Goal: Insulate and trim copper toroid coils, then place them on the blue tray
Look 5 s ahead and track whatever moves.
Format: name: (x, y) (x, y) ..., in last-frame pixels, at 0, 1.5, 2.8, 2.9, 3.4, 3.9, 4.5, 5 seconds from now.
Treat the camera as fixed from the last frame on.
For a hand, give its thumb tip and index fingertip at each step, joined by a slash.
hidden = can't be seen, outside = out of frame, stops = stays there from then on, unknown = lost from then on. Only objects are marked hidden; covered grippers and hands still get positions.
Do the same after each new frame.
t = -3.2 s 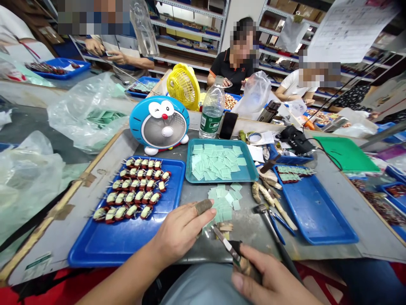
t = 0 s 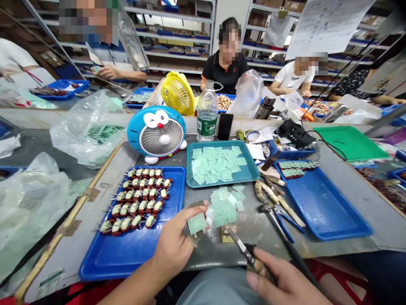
copper toroid coil: (194, 236) (227, 214) (234, 219) (232, 216) (224, 210) (211, 210) (209, 208) (224, 211)
pliers with taped handles: hidden (289, 240) (289, 240) (289, 240) (289, 240) (289, 240) (264, 233) (269, 233)
left hand: (203, 227)/(205, 210) (224, 213)/(235, 220) (239, 232)/(235, 208) (238, 229)/(234, 207) (230, 217)/(225, 207) (219, 216)/(209, 198) (215, 210)/(208, 197) (236, 218)/(220, 199)

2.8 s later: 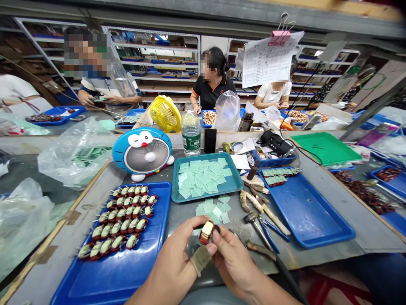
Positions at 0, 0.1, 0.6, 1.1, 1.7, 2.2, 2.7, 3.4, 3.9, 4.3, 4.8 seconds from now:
copper toroid coil: (206, 232) (205, 230) (197, 224) (186, 225) (186, 223) (199, 226) (205, 226) (198, 224) (188, 233) (182, 238) (184, 235)
pliers with taped handles: (259, 249) (259, 249) (259, 249) (259, 249) (238, 245) (243, 244) (249, 242) (244, 241) (218, 236) (208, 239) (206, 232)
light green insulating square: hidden hidden hidden hidden hidden hidden hidden hidden (194, 232) (189, 239) (192, 234)
left hand: (210, 245)/(208, 221) (209, 243)/(208, 220) (201, 230)/(200, 220) (191, 230)/(186, 213) (189, 225)/(187, 212) (209, 231)/(198, 213) (215, 231)/(202, 215) (199, 224)/(198, 218) (193, 237)/(192, 226) (190, 245)/(194, 228) (190, 239)/(192, 228)
right hand: (213, 232)/(205, 235) (213, 231)/(205, 234) (213, 235)/(211, 240) (215, 245)/(212, 240) (234, 248)/(232, 245) (238, 252)/(234, 246) (250, 248)/(246, 246) (247, 255)/(246, 244) (221, 250)/(217, 240) (215, 250)/(212, 246) (219, 239)/(214, 237)

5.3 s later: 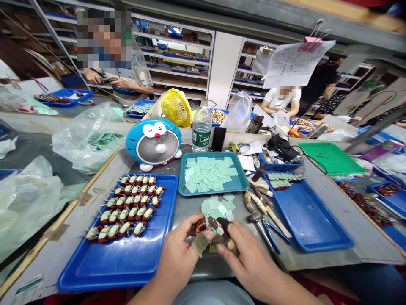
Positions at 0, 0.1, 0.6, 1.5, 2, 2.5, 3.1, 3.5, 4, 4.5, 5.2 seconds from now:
copper toroid coil: (200, 226) (201, 228) (201, 223) (204, 223) (195, 212) (198, 211) (214, 236) (219, 232) stops
pliers with taped handles: (223, 235) (224, 237) (236, 236) (227, 253) (261, 249) (260, 252) (239, 240) (244, 230) (235, 235) (241, 233) (240, 233)
light green insulating square: (211, 228) (212, 228) hidden hidden (250, 216) stops
left hand: (209, 233)/(206, 218) (210, 236)/(208, 222) (207, 224)/(207, 216) (209, 222)/(212, 216) (192, 207)/(194, 200) (208, 220)/(201, 200) (219, 244)/(221, 227) (217, 246)/(215, 221) (218, 246)/(214, 227) (213, 239)/(212, 225) (217, 246)/(214, 227)
right hand: (224, 248)/(223, 243) (224, 250)/(224, 247) (229, 257)/(224, 248) (232, 280)/(218, 274) (258, 252)/(254, 248) (257, 259)/(251, 257) (223, 249)/(220, 227) (227, 241)/(224, 225) (228, 241)/(219, 227) (223, 244)/(223, 227) (221, 243)/(222, 224)

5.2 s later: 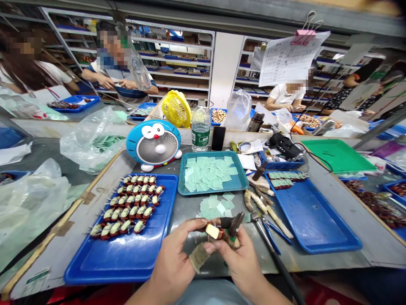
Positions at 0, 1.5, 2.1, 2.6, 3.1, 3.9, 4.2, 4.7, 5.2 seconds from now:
copper toroid coil: (214, 232) (206, 230) (190, 234) (191, 242) (188, 270) (193, 259) (195, 260) (191, 282) (193, 269)
pliers with taped handles: (234, 232) (235, 236) (230, 252) (226, 257) (233, 287) (235, 273) (234, 271) (242, 292) (239, 278)
left hand: (210, 244)/(207, 225) (196, 232)/(205, 221) (198, 248)/(198, 227) (198, 258)/(203, 236) (203, 288)/(201, 275) (209, 275)/(206, 265) (209, 275)/(206, 263) (213, 291)/(205, 284) (204, 281)/(202, 274)
right hand: (214, 241)/(217, 223) (213, 241)/(216, 223) (232, 275)/(227, 264) (234, 280)/(237, 278) outside (246, 301)/(246, 297) (248, 301)/(247, 298) outside outside/(251, 301)

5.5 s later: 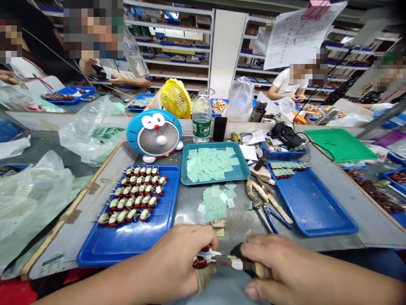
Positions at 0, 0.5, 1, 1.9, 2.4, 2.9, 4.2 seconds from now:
copper toroid coil: (201, 258) (205, 265) (204, 251) (217, 205) (237, 213) (241, 229) (233, 235)
pliers with taped handles: (241, 265) (245, 268) (247, 254) (260, 227) (295, 230) (307, 250) (269, 226)
left hand: (208, 267)/(212, 259) (209, 274)/(217, 267) (212, 258)/(214, 253) (230, 215)/(221, 195) (254, 226)/(237, 202) (253, 241)/(244, 209) (239, 245)/(237, 225)
right hand: (251, 294)/(252, 281) (257, 295)/(262, 288) (256, 277)/(254, 271) (253, 242)/(245, 232) (289, 234)/(265, 212) (303, 259)/(283, 237) (253, 235)/(249, 220)

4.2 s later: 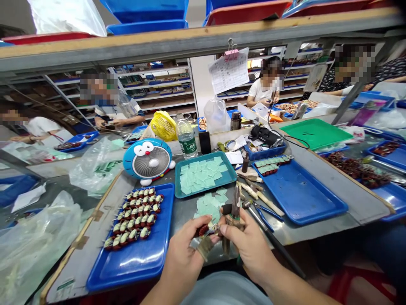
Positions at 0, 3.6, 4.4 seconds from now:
copper toroid coil: (207, 229) (10, 290) (79, 279)
pliers with taped handles: (235, 215) (108, 251) (102, 243)
left hand: (214, 237)/(212, 220) (9, 295)/(24, 264) (85, 283)/(90, 270)
right hand: (220, 224)/(221, 214) (74, 268)/(101, 247) (84, 267)/(89, 264)

